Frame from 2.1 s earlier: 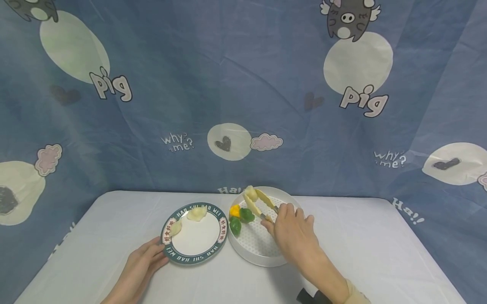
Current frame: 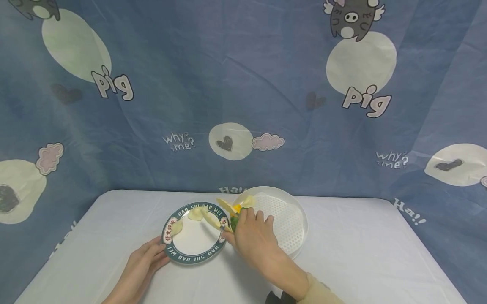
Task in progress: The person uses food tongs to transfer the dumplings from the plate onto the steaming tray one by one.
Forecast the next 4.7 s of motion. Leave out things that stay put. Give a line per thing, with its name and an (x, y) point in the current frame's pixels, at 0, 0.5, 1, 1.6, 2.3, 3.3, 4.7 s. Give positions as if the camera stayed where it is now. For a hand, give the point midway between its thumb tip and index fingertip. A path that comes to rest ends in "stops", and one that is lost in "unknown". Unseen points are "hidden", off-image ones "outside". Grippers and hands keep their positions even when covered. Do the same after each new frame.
yellow-tipped food tongs: (229, 224) (219, 225) (215, 226) (214, 226) (216, 227) (228, 224) (275, 212)
pale dumpling: (196, 214) (196, 214) (196, 214) (198, 213) (202, 214) (212, 208) (261, 196)
right hand: (226, 227) (218, 225) (213, 227) (213, 226) (215, 229) (226, 226) (272, 220)

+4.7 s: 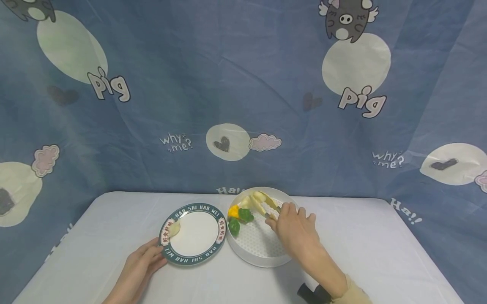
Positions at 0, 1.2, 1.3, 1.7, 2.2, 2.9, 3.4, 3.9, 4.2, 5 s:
yellow-tipped food tongs: (272, 213) (265, 217) (262, 217) (249, 218) (222, 226) (198, 235) (194, 239) (196, 241) (199, 242) (225, 230)
pale dumpling: (174, 229) (174, 229) (174, 229) (174, 229) (174, 229) (174, 229) (174, 229) (176, 230) (178, 231) (203, 217)
right hand: (269, 221) (261, 224) (258, 224) (245, 223) (221, 228) (196, 234) (192, 238) (194, 240) (197, 240) (223, 232)

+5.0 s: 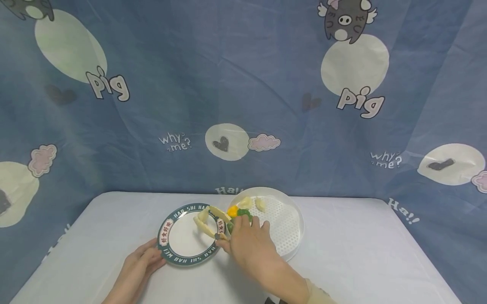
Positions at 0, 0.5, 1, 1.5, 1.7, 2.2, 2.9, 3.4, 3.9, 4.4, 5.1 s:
yellow-tipped food tongs: (224, 231) (240, 227) (251, 223) (264, 225) (270, 225) (280, 227) (278, 227) (264, 227) (242, 230) (232, 234) (213, 251)
pale dumpling: (202, 217) (218, 210) (231, 206) (244, 206) (249, 207) (260, 208) (265, 227) stops
right hand: (222, 232) (237, 231) (249, 230) (261, 231) (266, 232) (277, 234) (274, 233) (260, 232) (238, 234) (229, 238) (211, 246)

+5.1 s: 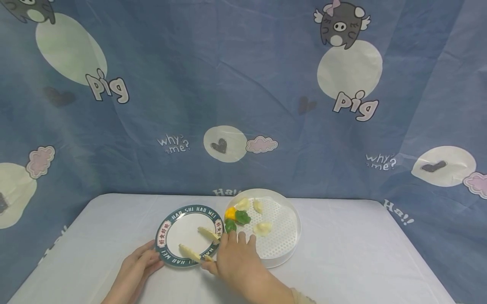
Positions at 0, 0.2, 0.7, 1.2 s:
yellow-tipped food tongs: (212, 252) (210, 254) (215, 263) (212, 264)
right hand: (209, 247) (209, 252) (208, 269) (206, 269)

